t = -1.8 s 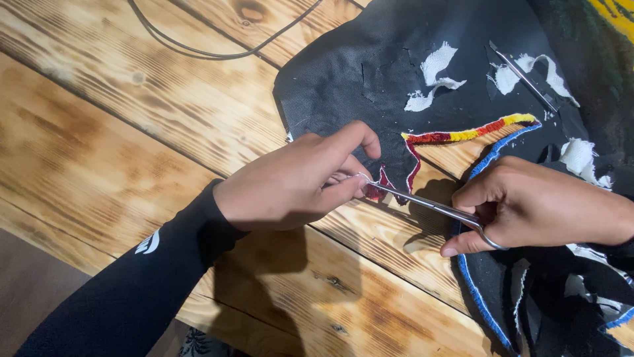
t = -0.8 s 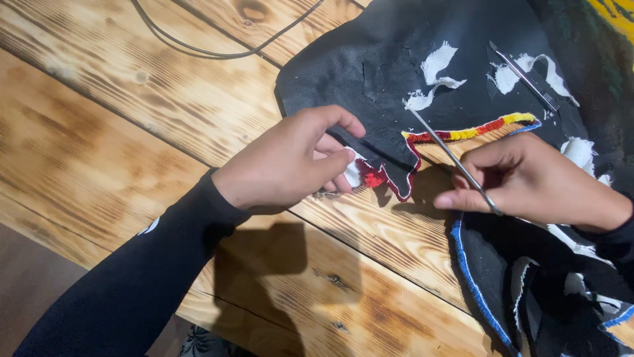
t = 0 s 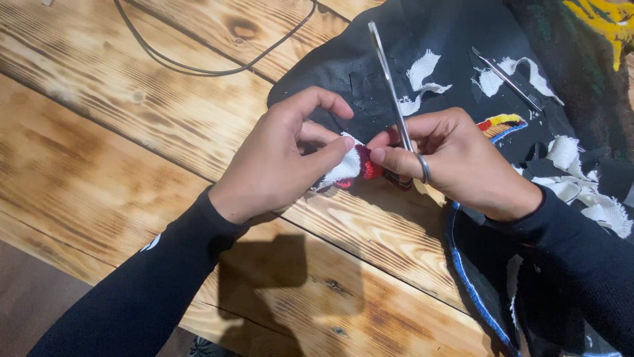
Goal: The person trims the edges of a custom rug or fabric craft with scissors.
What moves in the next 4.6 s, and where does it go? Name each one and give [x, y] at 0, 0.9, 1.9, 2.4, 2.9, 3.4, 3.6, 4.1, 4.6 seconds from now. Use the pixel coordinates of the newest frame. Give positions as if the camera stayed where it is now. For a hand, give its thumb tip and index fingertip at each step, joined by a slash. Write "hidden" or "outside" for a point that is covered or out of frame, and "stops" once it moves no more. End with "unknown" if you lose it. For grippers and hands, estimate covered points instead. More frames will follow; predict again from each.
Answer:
long steel scissors: [398, 114] [404, 147] [436, 204] [437, 196] [465, 210] [453, 240] [455, 246] [464, 252] [444, 234]
tufted red bird rug with black backing: [460, 99] [462, 100] [467, 106] [467, 108] [471, 108] [482, 105] [491, 107] [522, 102] [540, 104]
left hand: [349, 148]/[348, 120] [357, 179]/[358, 144] [359, 194]/[353, 198] [366, 190]/[361, 194] [372, 187]/[365, 193] [373, 217]/[373, 207] [367, 216]/[360, 199] [406, 140]/[395, 137] [410, 80]/[401, 82]
right hand: [381, 150]/[370, 155] [401, 191]/[411, 193] [455, 243]/[472, 227] [463, 229]/[485, 213] [483, 257]/[517, 241] [461, 293]/[502, 290] [457, 296]/[498, 284] [461, 312]/[464, 309] [433, 289]/[442, 296]

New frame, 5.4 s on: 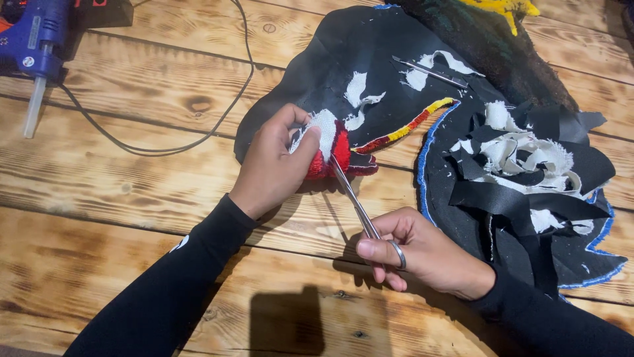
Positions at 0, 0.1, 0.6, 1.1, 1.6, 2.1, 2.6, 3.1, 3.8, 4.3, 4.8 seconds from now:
long steel scissors: [365, 218] [365, 216] [364, 219] [366, 218] [397, 183] [395, 140] [421, 158] [440, 130] [427, 67] [549, 70] [583, 66]
tufted red bird rug with black backing: [418, 94] [419, 95] [425, 92] [427, 93] [429, 88] [435, 89] [433, 90] [436, 107] [414, 98] [473, 68] [502, 62]
left hand: [319, 130]/[315, 132] [320, 130]/[316, 132] [328, 133]/[325, 139] [343, 160]/[342, 147] [352, 171]/[347, 164] [359, 176]/[358, 175] [365, 180]/[360, 181] [305, 234]/[309, 184] [332, 119]/[288, 87] [445, 99]/[463, 81] [467, 104]/[463, 100]
right hand: [360, 245]/[368, 264] [363, 242]/[375, 265] [355, 249]/[356, 266] [354, 246]/[354, 262] [368, 232]/[376, 237] [369, 180]/[373, 173] [424, 204]/[428, 205] [434, 175]/[444, 168] [398, 125]/[414, 121] [475, 113]/[495, 112] [508, 97]/[521, 100]

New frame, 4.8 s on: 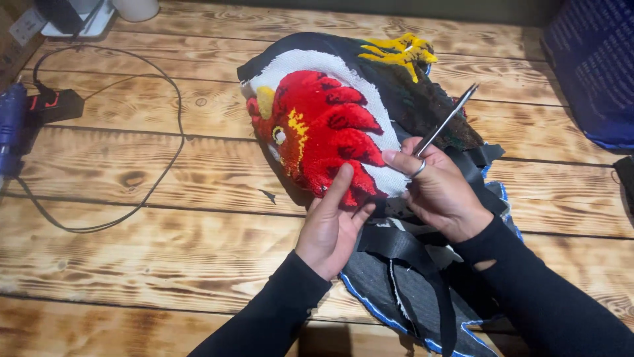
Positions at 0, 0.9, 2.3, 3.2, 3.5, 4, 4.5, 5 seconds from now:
long steel scissors: [443, 125] [437, 186] [429, 263] [419, 262] stops
tufted red bird rug with black backing: [374, 127] [382, 145] stops
right hand: [389, 155]/[402, 156] [404, 228]/[406, 231] [468, 309]/[454, 308] [430, 319]/[458, 308] [434, 319]/[457, 309] [435, 321]/[452, 314] [426, 315]/[457, 311] [437, 329]/[462, 313]

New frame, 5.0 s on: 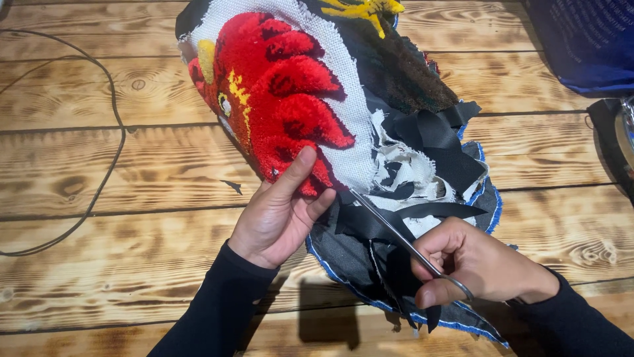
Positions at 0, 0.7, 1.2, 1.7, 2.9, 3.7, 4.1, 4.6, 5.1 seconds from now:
left hand: [302, 154]/[321, 137] [306, 158]/[320, 136] [311, 164]/[322, 143] [319, 170]/[322, 139] [319, 173]/[329, 149] [322, 178]/[332, 155] [322, 180]/[332, 155] [324, 184]/[334, 167] [324, 182]/[338, 166]
right hand: [421, 306]/[447, 287] [408, 293]/[448, 280] [397, 277]/[449, 271] [408, 286]/[449, 275] [406, 288]/[445, 282] [411, 285]/[460, 264] [415, 280]/[468, 260] [424, 293]/[463, 277] [421, 294]/[463, 280]

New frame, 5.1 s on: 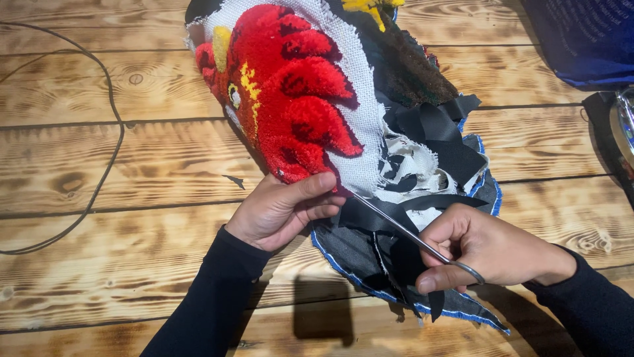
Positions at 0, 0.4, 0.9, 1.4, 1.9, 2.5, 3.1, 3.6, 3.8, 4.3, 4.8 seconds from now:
right hand: [420, 288]/[461, 274] [418, 289]/[458, 271] [422, 291]/[457, 275] [415, 281]/[465, 261] [421, 289]/[465, 263] [420, 292]/[463, 261] [411, 285]/[460, 258] [413, 290]/[458, 264] [414, 291]/[457, 265] [404, 275]/[453, 254] [413, 291]/[454, 262]

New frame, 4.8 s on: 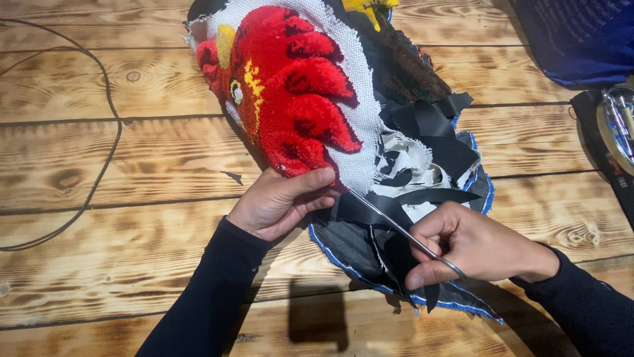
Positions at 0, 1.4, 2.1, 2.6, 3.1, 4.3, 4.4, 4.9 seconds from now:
long steel scissors: [400, 230] [400, 233] [397, 231] [392, 230] [392, 231] [388, 222] [387, 223] [386, 214]
left hand: [323, 173]/[335, 160] [325, 178]/[336, 162] [323, 177]/[333, 156] [322, 177]/[333, 161] [320, 179]/[330, 165] [302, 158]/[322, 150] [302, 155]/[322, 143] [300, 159]/[315, 155]
right hand: [410, 286]/[451, 257] [408, 285]/[451, 258] [404, 287]/[448, 258] [394, 275]/[443, 260] [395, 284]/[439, 263] [386, 267]/[445, 240] [383, 268]/[443, 241] [388, 249]/[427, 240]

